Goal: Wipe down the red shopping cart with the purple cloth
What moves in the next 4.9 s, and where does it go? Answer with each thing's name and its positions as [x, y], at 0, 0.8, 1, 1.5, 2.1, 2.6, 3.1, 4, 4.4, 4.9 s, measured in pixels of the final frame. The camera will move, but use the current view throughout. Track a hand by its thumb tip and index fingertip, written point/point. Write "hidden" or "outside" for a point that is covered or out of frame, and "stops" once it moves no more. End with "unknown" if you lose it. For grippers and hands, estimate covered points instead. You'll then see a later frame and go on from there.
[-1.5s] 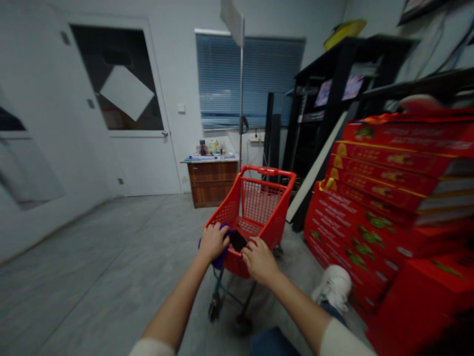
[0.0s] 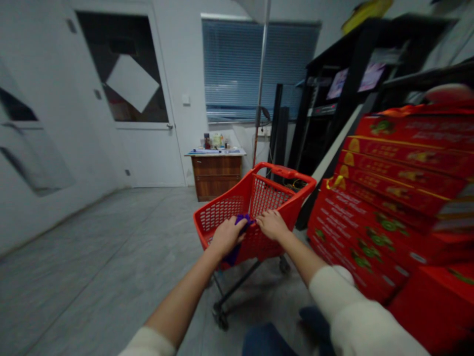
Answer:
red shopping cart: [252, 222] [256, 224] [256, 222] [258, 225] [257, 224] [258, 224] [258, 222] [259, 220] stops
purple cloth: [237, 239] [228, 241] [244, 234] [231, 231] [241, 229] [247, 225] [271, 219] [264, 231] [241, 230] [233, 238]
left hand: [243, 233]/[246, 221] [234, 237]/[240, 226] [250, 231]/[255, 218] [234, 232]/[240, 219] [246, 225]/[249, 214] [248, 224]/[254, 214] [268, 222]/[275, 213] [267, 243]/[277, 242] [253, 244]/[262, 242] [234, 243]/[237, 234]
right hand: [257, 219]/[257, 221] [269, 213]/[269, 213] [267, 213]/[268, 214] [277, 208]/[278, 209] [275, 212]/[276, 216] [295, 206]/[295, 207] [297, 207]/[295, 210] [296, 207]/[294, 210] [260, 217]/[256, 211] [255, 222]/[253, 218]

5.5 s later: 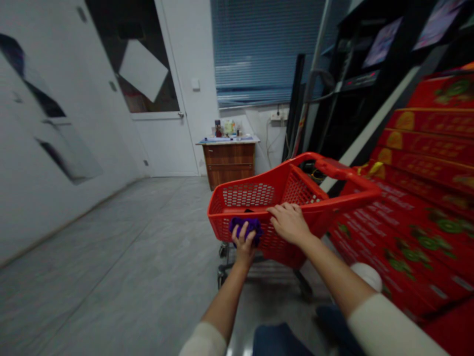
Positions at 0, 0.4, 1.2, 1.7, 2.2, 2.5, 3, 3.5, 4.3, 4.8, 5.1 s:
red shopping cart: [274, 213] [273, 213] [271, 212] [270, 209] [271, 211] [273, 211] [274, 215] [272, 215] [275, 219] [281, 217] [288, 213]
purple cloth: [245, 229] [246, 230] [285, 237] [298, 222] [302, 221] [303, 215] [296, 222] [297, 227] [339, 239] [325, 243] [281, 234]
left hand: [250, 238]/[253, 231] [249, 240]/[256, 237] [290, 249]/[301, 247] [320, 239]/[331, 234] [326, 239]/[340, 234] [310, 227]/[323, 222] [298, 210]/[301, 197] [301, 215]/[311, 206] [340, 227]/[352, 212] [329, 225]/[338, 212] [292, 218]/[300, 213]
right hand: [273, 216]/[268, 211] [284, 215]/[279, 204] [313, 206]/[309, 199] [332, 197]/[322, 193] [329, 197]/[318, 196] [330, 198]/[320, 197] [330, 201]/[321, 199] [331, 207]/[321, 203] [363, 211]/[349, 194] [355, 213]/[339, 196] [350, 204]/[336, 190]

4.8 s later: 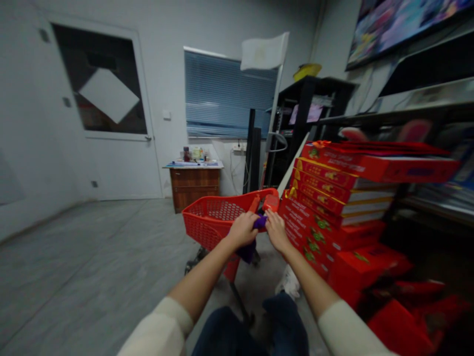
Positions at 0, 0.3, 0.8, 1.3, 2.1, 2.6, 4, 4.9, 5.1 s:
red shopping cart: [228, 227] [233, 224] [237, 225] [240, 228] [232, 228] [228, 230] [222, 226] [220, 227] [219, 229]
purple cloth: [251, 240] [226, 239] [235, 225] [234, 226] [224, 218] [220, 218] [214, 231] [199, 230] [198, 240]
left hand: [253, 229]/[258, 220] [233, 227]/[239, 223] [236, 214]/[239, 207] [239, 216]/[242, 209] [229, 209]/[226, 200] [223, 211]/[221, 201] [215, 220]/[217, 209] [199, 242]/[208, 236] [204, 248]/[213, 244]
right hand: [268, 221]/[263, 211] [266, 215]/[262, 207] [267, 214]/[266, 204] [266, 218]/[263, 207] [257, 220]/[255, 215] [249, 225]/[247, 218] [233, 231]/[233, 219] [220, 232]/[216, 223] [220, 238]/[212, 224]

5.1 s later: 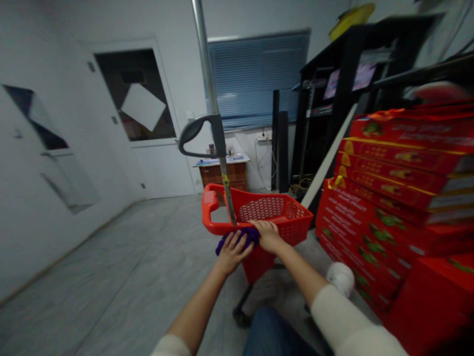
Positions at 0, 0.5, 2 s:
red shopping cart: [258, 227] [257, 232] [251, 236]
purple cloth: [238, 238] [231, 230] [235, 232]
left hand: [245, 247]/[254, 243] [237, 234]/[245, 225] [244, 224]/[240, 219]
right hand: [260, 236]/[249, 222] [268, 238]/[261, 225] [282, 236]/[277, 236]

